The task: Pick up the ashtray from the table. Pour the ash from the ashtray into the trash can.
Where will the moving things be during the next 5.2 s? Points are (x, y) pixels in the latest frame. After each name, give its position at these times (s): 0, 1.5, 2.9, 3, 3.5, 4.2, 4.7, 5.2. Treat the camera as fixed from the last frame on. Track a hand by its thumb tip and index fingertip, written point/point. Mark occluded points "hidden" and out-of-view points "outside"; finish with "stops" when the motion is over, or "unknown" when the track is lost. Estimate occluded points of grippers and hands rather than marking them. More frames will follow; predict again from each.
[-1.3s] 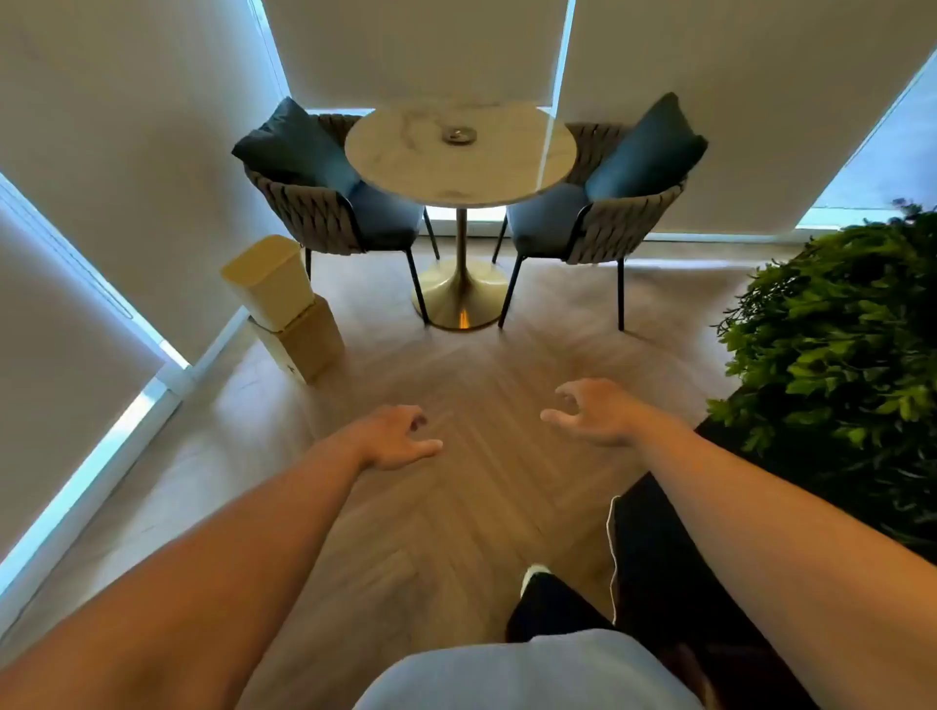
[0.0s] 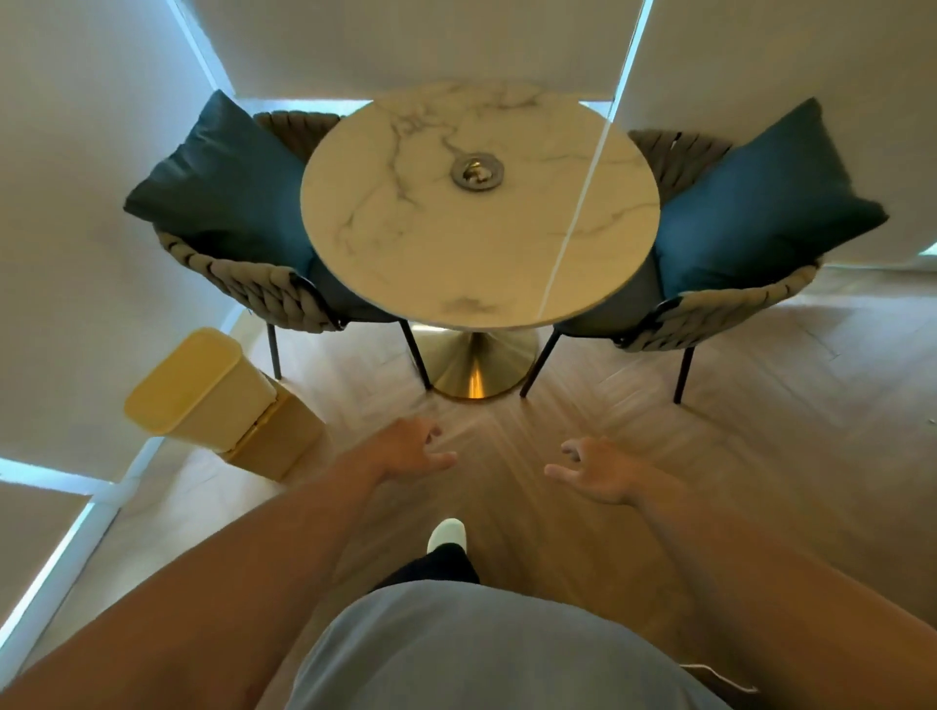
round metal ashtray: (477, 171) (477, 171) (461, 145) (456, 145) (442, 170) (380, 254) (243, 339) (157, 335)
left hand: (457, 458)/(441, 432) (459, 174)/(446, 147) (451, 166)/(451, 129) (446, 165)/(447, 128) (433, 196)/(433, 148) (399, 284)/(357, 232) (267, 371)/(209, 320) (155, 385)/(88, 356)
right hand: (544, 468)/(563, 444) (487, 169)/(506, 155) (462, 166)/(472, 134) (459, 170)/(468, 134) (473, 158)/(470, 163) (404, 233)/(407, 233) (265, 307)/(269, 314) (179, 305)/(183, 311)

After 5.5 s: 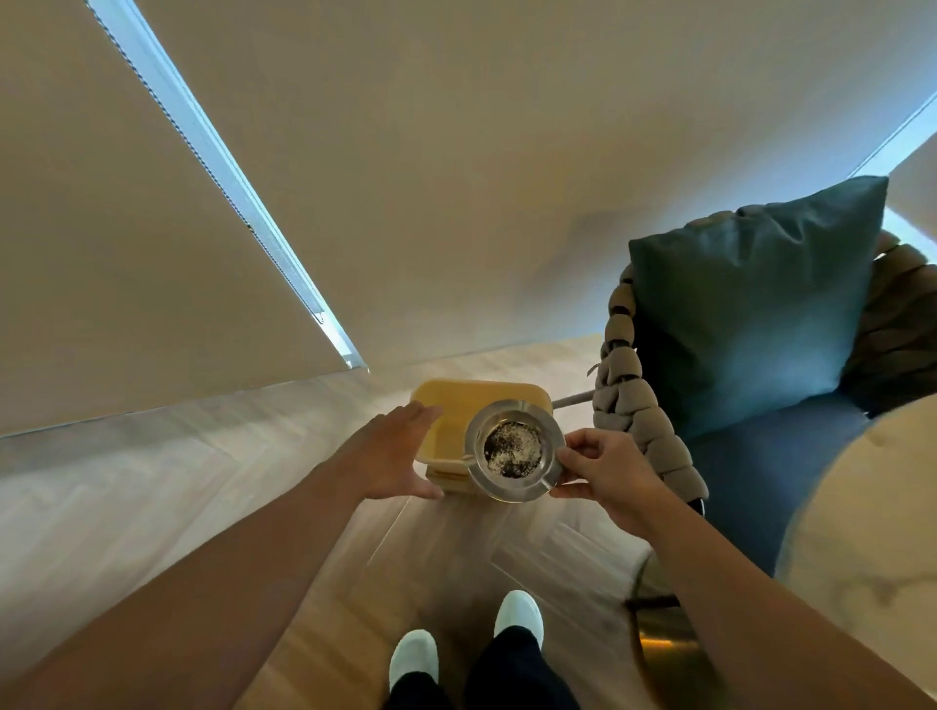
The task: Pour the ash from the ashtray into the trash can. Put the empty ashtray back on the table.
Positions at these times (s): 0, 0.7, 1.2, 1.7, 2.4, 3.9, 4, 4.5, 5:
round metal ashtray: (512, 449) (497, 411) (485, 419) (486, 418) (500, 413) (452, 413) (449, 415) (416, 472) (412, 555)
left hand: (448, 496)/(443, 405) (440, 470)/(439, 377) (439, 468)/(441, 375) (440, 469)/(441, 376) (443, 469)/(443, 379) (428, 479)/(428, 373) (423, 484)/(421, 367) (376, 563)/(382, 397) (360, 651)/(394, 460)
right hand: (560, 455)/(555, 457) (526, 420)/(525, 418) (511, 442)/(509, 438) (517, 452)/(508, 440) (524, 429)/(525, 426) (440, 483)/(491, 368) (437, 492)/(488, 366) (417, 573)/(478, 414) (396, 665)/(481, 500)

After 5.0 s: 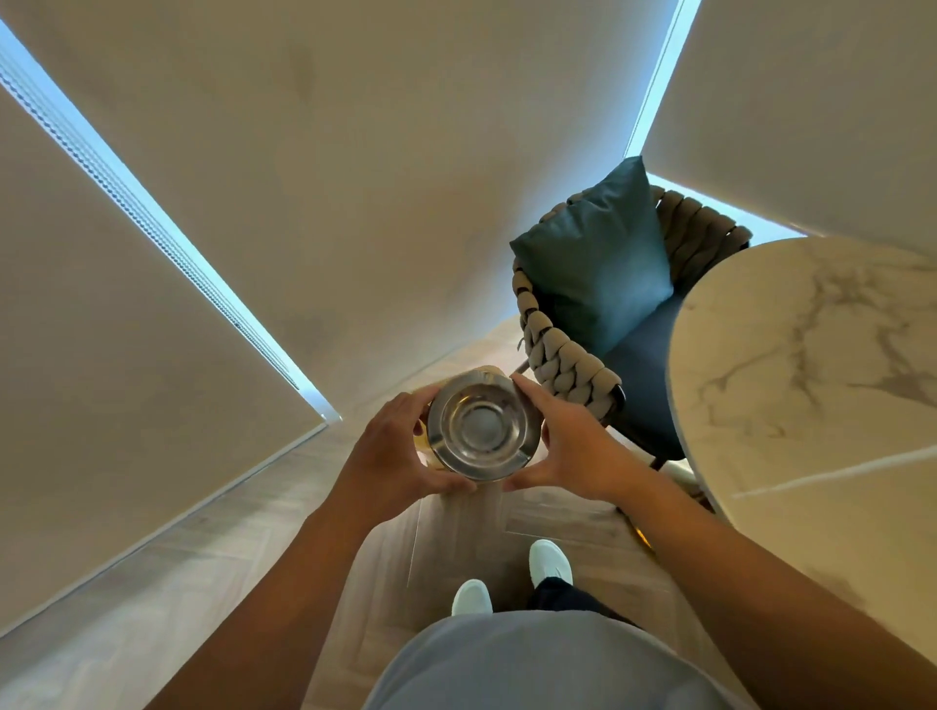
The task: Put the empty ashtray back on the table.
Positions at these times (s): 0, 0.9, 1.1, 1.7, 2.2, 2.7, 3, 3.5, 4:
round metal ashtray: (483, 425) (882, 649) outside outside outside outside outside (930, 424) (932, 424)
left hand: (478, 480)/(452, 390) (842, 706)/(878, 586) outside outside outside outside outside/(916, 399) (915, 453)/(897, 396) (922, 453)/(901, 395)
right hand: (499, 475)/(505, 380) outside/(934, 617) outside outside outside outside (931, 465)/outside outside outside

